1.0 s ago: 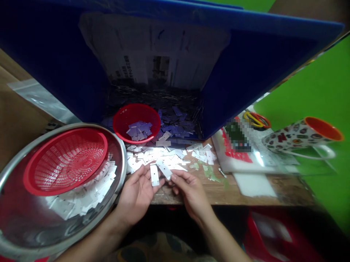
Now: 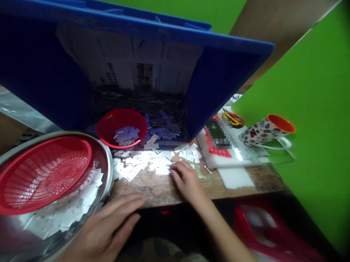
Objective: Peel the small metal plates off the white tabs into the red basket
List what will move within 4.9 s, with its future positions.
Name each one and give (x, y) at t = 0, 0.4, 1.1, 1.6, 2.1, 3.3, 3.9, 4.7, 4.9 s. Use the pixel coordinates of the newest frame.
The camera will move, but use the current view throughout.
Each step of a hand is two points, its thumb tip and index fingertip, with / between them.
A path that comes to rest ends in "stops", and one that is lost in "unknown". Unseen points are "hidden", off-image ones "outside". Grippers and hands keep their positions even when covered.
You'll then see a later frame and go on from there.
left hand: (127, 221)/(130, 197) (152, 192)/(154, 183) (146, 180)/(151, 179) (142, 166)/(155, 166) (147, 169)/(153, 164) (155, 180)/(155, 170) (151, 180)/(152, 169) (150, 182)/(150, 173) (150, 182)/(151, 172)
right hand: (173, 169)/(169, 167) (153, 161)/(153, 145) (155, 158)/(152, 149) (156, 160)/(153, 153) (152, 191)/(141, 185) (168, 176)/(163, 179) (167, 174)/(168, 188) (165, 177)/(166, 187) (162, 179)/(165, 188)

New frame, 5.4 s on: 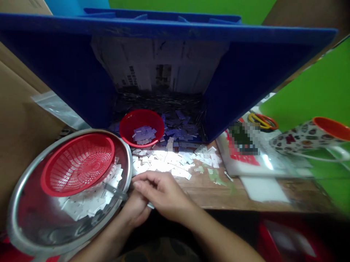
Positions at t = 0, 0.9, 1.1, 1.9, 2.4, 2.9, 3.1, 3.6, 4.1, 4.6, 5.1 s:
small metal plate: (174, 184) (180, 176) (182, 174) (170, 178) (173, 187) (170, 179) (169, 177) (165, 172) (146, 129) hidden hidden
small metal plate: (158, 197) (160, 194) (155, 192) (163, 185) (172, 179) (179, 172) hidden hidden hidden hidden hidden
left hand: (162, 180)/(165, 173) (165, 179)/(170, 174) (161, 176)/(170, 177) (156, 168)/(169, 165) (158, 169)/(169, 163) (157, 171)/(167, 163) (157, 170)/(167, 163) (154, 174)/(161, 161) (154, 180)/(162, 167) (165, 192)/(169, 186) (166, 189)/(169, 184)
right hand: (141, 181)/(137, 182) (188, 181)/(186, 181) (192, 178)/(190, 178) (176, 199)/(169, 189) (182, 183)/(180, 182) (187, 181)/(186, 179) (182, 191)/(177, 184) (167, 179)/(170, 183) (164, 135)/(164, 132) (173, 153)/(171, 147) (180, 126)/(174, 117)

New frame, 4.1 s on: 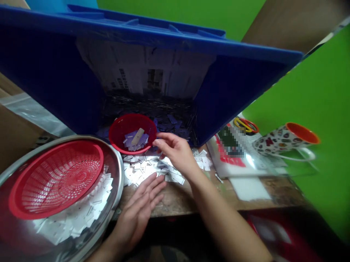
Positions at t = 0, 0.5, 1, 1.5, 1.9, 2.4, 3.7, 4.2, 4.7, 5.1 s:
handful of white metal plates: hidden hidden hidden hidden hidden (164, 175) (154, 190) stops
small metal plate: hidden hidden hidden hidden hidden hidden hidden (171, 174) (158, 162) hidden
left hand: (147, 189)/(155, 174) (158, 200)/(162, 194) (160, 197)/(163, 191) (158, 196)/(162, 190) (158, 194)/(161, 189) (147, 170)/(165, 170) (155, 181)/(153, 168) stops
right hand: (157, 142)/(156, 138) (165, 159)/(164, 153) (172, 131)/(165, 121) (166, 121)/(163, 121) (170, 122)/(165, 122) (177, 173)/(165, 166) (166, 190)/(168, 180) (175, 173)/(174, 178) (164, 159)/(161, 165) (159, 181)/(153, 163)

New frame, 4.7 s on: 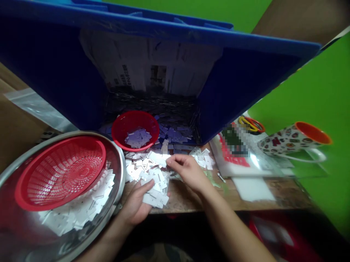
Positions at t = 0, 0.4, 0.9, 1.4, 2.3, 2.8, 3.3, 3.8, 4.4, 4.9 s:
small metal plate: hidden hidden hidden hidden (172, 171) (165, 159) hidden hidden hidden hidden
small metal plate: hidden hidden hidden hidden hidden hidden hidden (173, 166) (172, 176) (170, 173)
right hand: (164, 157)/(162, 163) (160, 178)/(154, 160) (171, 171)/(168, 171) (151, 170)/(146, 164) (181, 168)/(179, 167) (171, 171)/(172, 169) (166, 169)/(165, 173) (181, 160)/(182, 165) (180, 178)/(181, 175) (179, 174)/(180, 171)

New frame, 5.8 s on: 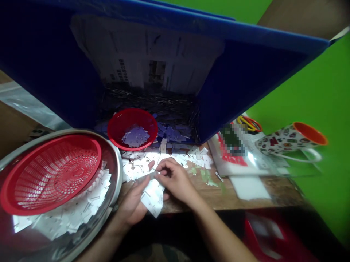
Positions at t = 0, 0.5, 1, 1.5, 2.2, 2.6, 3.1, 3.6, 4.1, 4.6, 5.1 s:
small metal plate: (154, 175) (161, 174) (166, 176) (165, 168) hidden hidden hidden hidden hidden hidden hidden
small metal plate: hidden hidden hidden hidden hidden (166, 176) (167, 183) (148, 136) hidden hidden hidden
left hand: (152, 175)/(150, 162) (153, 176)/(151, 163) (153, 176)/(151, 163) (154, 177)/(152, 164) (156, 185)/(156, 167) (151, 174)/(157, 166) (153, 176)/(156, 165) (155, 180)/(155, 165) (155, 184)/(160, 170) (156, 182)/(155, 164) (156, 181)/(156, 164)
right hand: (156, 175)/(157, 171) (171, 173)/(171, 174) (177, 180)/(174, 173) (172, 166)/(172, 168) (151, 173)/(147, 167) (172, 175)/(169, 174) (178, 185)/(174, 182) (164, 157)/(159, 144) (158, 181)/(152, 175) (161, 181)/(159, 176) (164, 182)/(157, 172)

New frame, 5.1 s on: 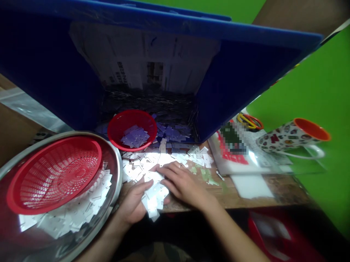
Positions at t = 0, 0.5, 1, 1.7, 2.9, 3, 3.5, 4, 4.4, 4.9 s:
left hand: (155, 181)/(156, 164) (155, 180)/(154, 165) (155, 180)/(156, 165) (155, 180)/(157, 166) (155, 179)/(157, 168) (155, 179)/(157, 168) (155, 180)/(157, 170) (155, 188)/(158, 170) (157, 182)/(159, 167) (157, 181)/(159, 171)
right hand: (163, 181)/(157, 171) (165, 180)/(160, 170) (174, 164)/(171, 169) (162, 178)/(159, 173) (177, 176)/(174, 174) (176, 172)/(172, 172) (163, 170)/(147, 166) (169, 166)/(166, 161) (171, 167)/(167, 162) (159, 158)/(157, 146)

